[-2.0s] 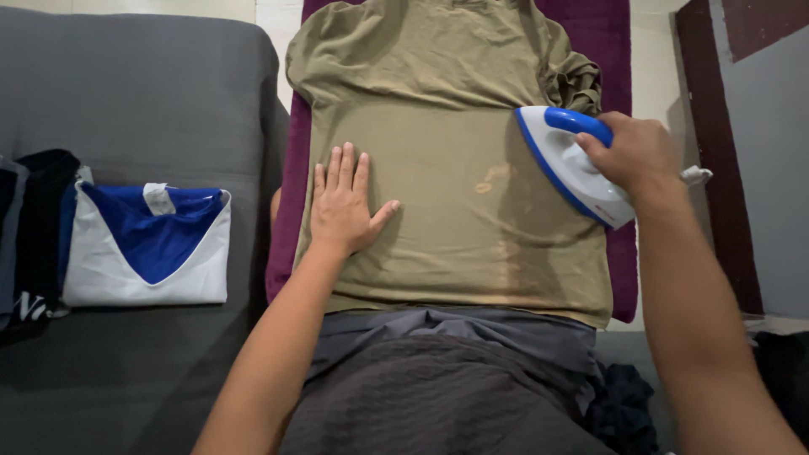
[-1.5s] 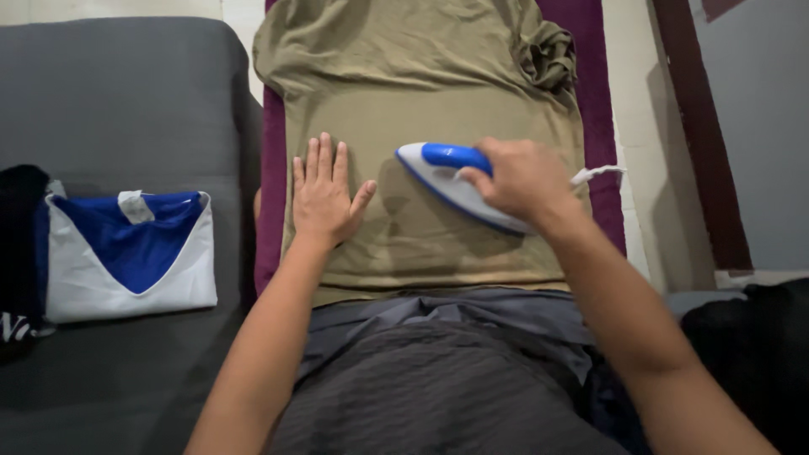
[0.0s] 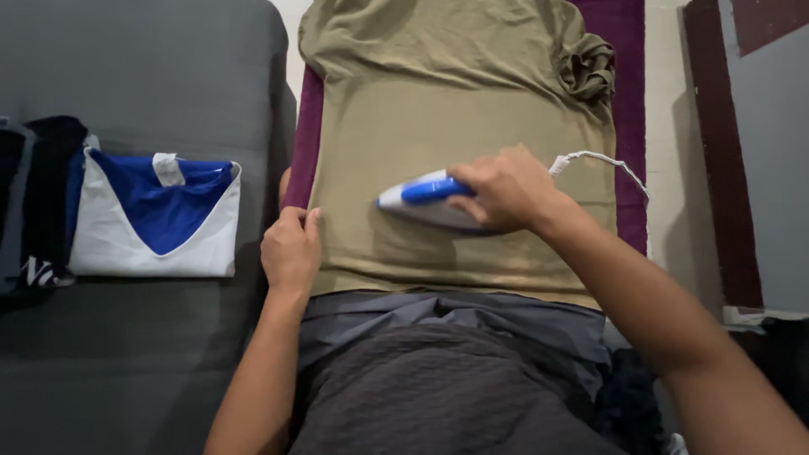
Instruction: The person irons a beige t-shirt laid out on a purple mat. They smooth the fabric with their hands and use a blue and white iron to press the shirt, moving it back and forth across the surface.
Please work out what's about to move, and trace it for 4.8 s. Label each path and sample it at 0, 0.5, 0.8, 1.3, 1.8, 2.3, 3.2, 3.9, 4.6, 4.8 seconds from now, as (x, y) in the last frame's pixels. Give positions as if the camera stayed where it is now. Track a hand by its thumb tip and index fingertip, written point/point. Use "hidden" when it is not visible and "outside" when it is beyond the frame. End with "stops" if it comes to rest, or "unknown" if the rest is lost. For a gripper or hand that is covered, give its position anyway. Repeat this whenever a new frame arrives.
blue and white iron: (445, 202) (405, 172) (386, 188) (422, 136) (648, 85) outside (651, 2) stops
beige t-shirt: (458, 136) (458, 136) (458, 136) (458, 136) (458, 136) (458, 136) (458, 136) (470, 137) (460, 189) (455, 187)
left hand: (316, 209)/(305, 217) (304, 214)/(297, 216) (291, 212)/(284, 215) (338, 179)/(325, 176) (454, 130)/(438, 120) (484, 109)/(470, 96) (343, 139)/(307, 125) (309, 136)/(300, 150) (323, 164)/(295, 163) (334, 127)/(312, 125)
right hand: (454, 205)/(454, 180) (405, 175)/(410, 152) (392, 189)/(390, 165) (441, 133)/(453, 112) (655, 93)/(671, 86) (684, 2)/(693, 2) (600, 146)/(625, 141) (627, 187)/(622, 199) (593, 174)/(615, 173) (560, 136)/(586, 130)

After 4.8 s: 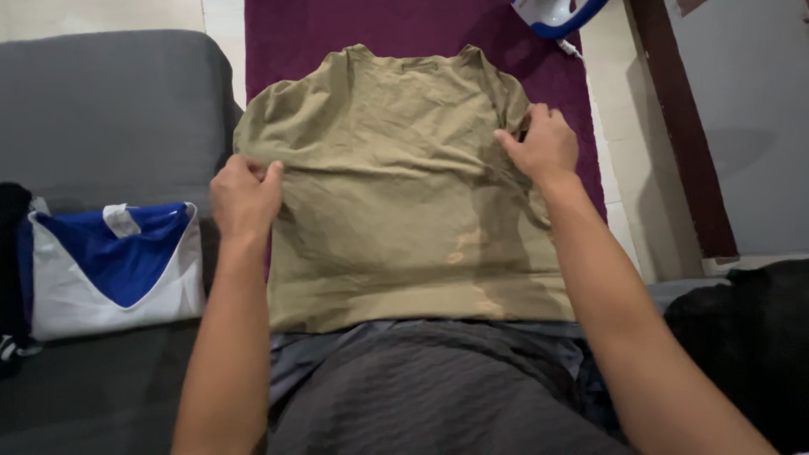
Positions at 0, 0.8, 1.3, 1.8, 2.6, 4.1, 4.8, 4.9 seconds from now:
left hand: (278, 166)/(257, 167) (270, 111)/(240, 90) (287, 81)/(280, 60) (288, 101)/(271, 92) (260, 83)/(251, 105) (242, 160)/(235, 163) (266, 196)/(253, 209) (268, 198)/(254, 210)
right hand: (504, 136)/(529, 126) (574, 84)/(588, 72) (434, 43)/(439, 23) (354, 45)/(352, 38) (355, 43)/(354, 42) (411, 164)/(406, 129) (567, 180)/(588, 176) (564, 175)/(584, 173)

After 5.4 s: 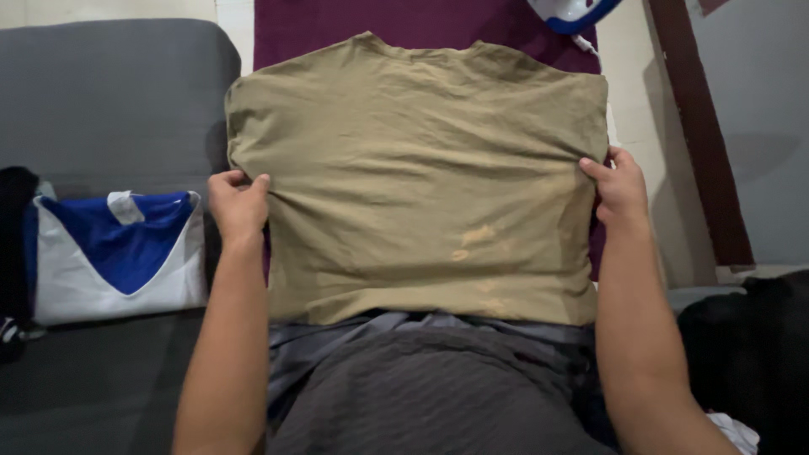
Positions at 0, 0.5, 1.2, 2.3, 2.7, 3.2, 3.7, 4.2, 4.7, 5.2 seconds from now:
blue and white iron: (571, 13) (571, 13) (571, 13) (571, 13) (571, 13) (571, 13) (571, 13) outside outside (460, 177)
beige t-shirt: (427, 187) (425, 187) (426, 185) (426, 188) (431, 186) (421, 181) (416, 169) stops
left hand: (265, 176)/(240, 175) (267, 179)/(231, 170) (262, 179)/(224, 169) (263, 179)/(225, 169) (308, 143)/(263, 117) (481, 104)/(477, 72) (507, 48)/(509, 42) (491, 49)/(505, 27) (440, 95)/(438, 64) (268, 165)/(240, 164)
right hand: (583, 159)/(592, 146) (586, 134)/(601, 120) (597, 133)/(616, 110) (605, 142)/(618, 127) (582, 106)/(602, 78) (556, 85)/(564, 72) (571, 66)/(582, 61) (587, 14)/outside (644, 4)/outside (472, 176)/(475, 153)

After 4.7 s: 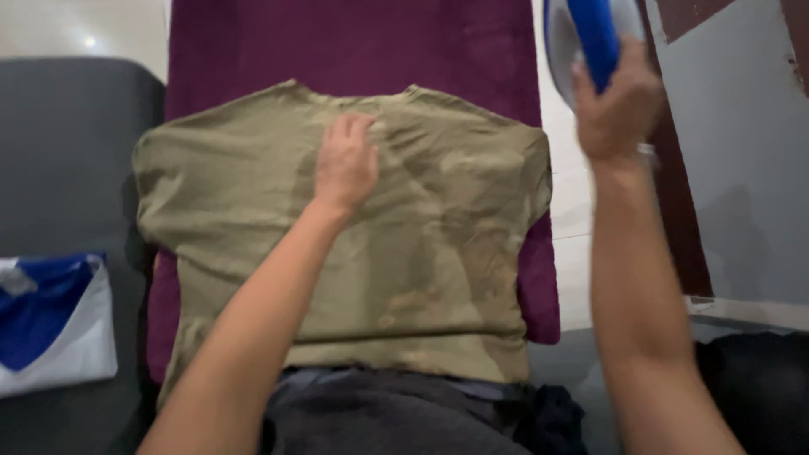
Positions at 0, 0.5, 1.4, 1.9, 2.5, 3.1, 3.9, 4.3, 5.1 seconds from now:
blue and white iron: (597, 53) (394, 243) (305, 231) (300, 173) (291, 176) (273, 154) (336, 129) (282, 125) (264, 131)
beige t-shirt: (351, 235) (351, 235) (351, 235) (351, 235) (379, 225) (375, 223) (369, 225) (360, 229) (360, 232)
left hand: (374, 150)/(369, 120) (185, 231)/(154, 230) (180, 206)/(150, 213) (190, 213)/(140, 206) (202, 124)/(202, 135) (193, 110)/(197, 125) (197, 115)/(198, 121) (196, 123)/(194, 128) (180, 122)/(188, 133)
right hand: (577, 64)/(604, 44) (391, 256)/(397, 226) (287, 234)/(279, 207) (267, 169)/(273, 147) (259, 169)/(264, 143) (235, 142)/(248, 119) (305, 116)/(316, 90) (249, 116)/(256, 89) (223, 122)/(229, 95)

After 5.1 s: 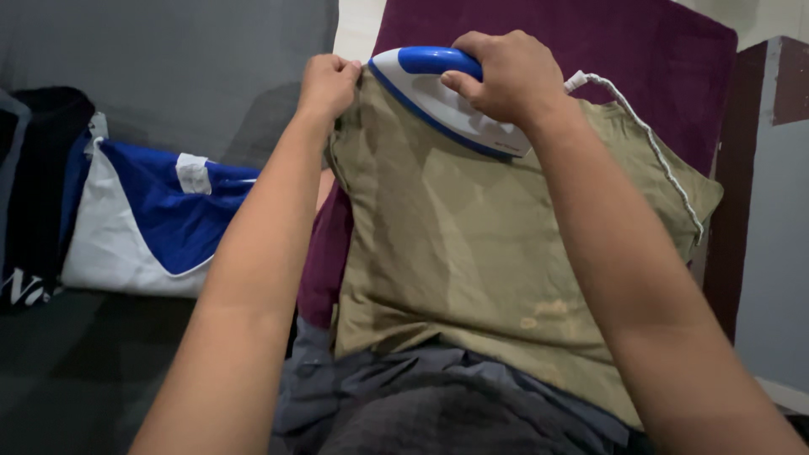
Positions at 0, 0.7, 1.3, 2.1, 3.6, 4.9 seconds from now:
blue and white iron: (445, 99) (431, 212) (534, 263) (489, 271) (507, 291) (569, 202)
left hand: (358, 62)/(356, 75) (360, 62)/(354, 68) (344, 119)/(302, 115) (343, 271)/(318, 274) (332, 281)/(314, 275) (462, 208)/(442, 140)
right hand: (446, 80)/(456, 55) (440, 219)/(439, 188) (546, 267)/(549, 233) (492, 275)/(493, 242) (520, 304)/(520, 269) (576, 183)/(591, 164)

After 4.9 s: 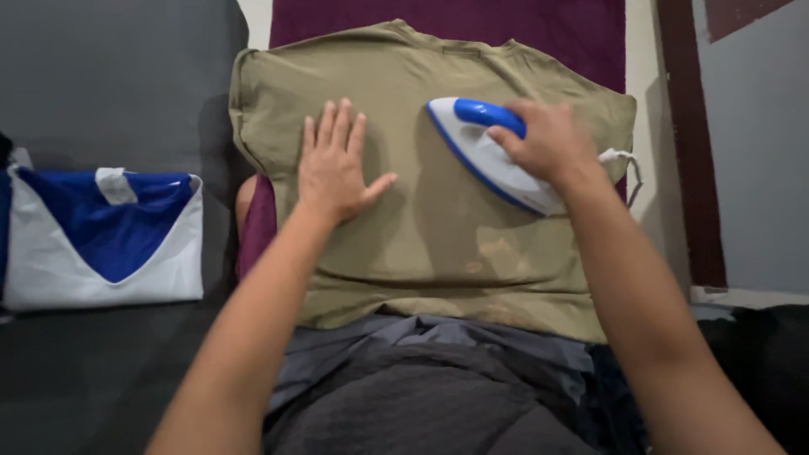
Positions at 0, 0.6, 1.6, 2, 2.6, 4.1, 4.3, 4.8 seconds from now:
blue and white iron: (490, 152) (473, 101) (555, 172) (561, 133) (558, 124) (575, 126) (571, 160) (541, 197)
left hand: (392, 179)/(357, 116) (376, 165)/(334, 100) (381, 159)/(335, 90) (468, 137)/(450, 77) (503, 54)/(508, 32) (506, 133)/(501, 82) (504, 141)/(496, 85) (456, 166)/(442, 112)
right hand: (490, 131)/(503, 110) (469, 76)/(483, 51) (562, 139)/(583, 136) (579, 104)/(590, 98) (574, 96)/(588, 82) (591, 97)/(607, 88) (587, 131)/(606, 114) (555, 187)/(561, 156)

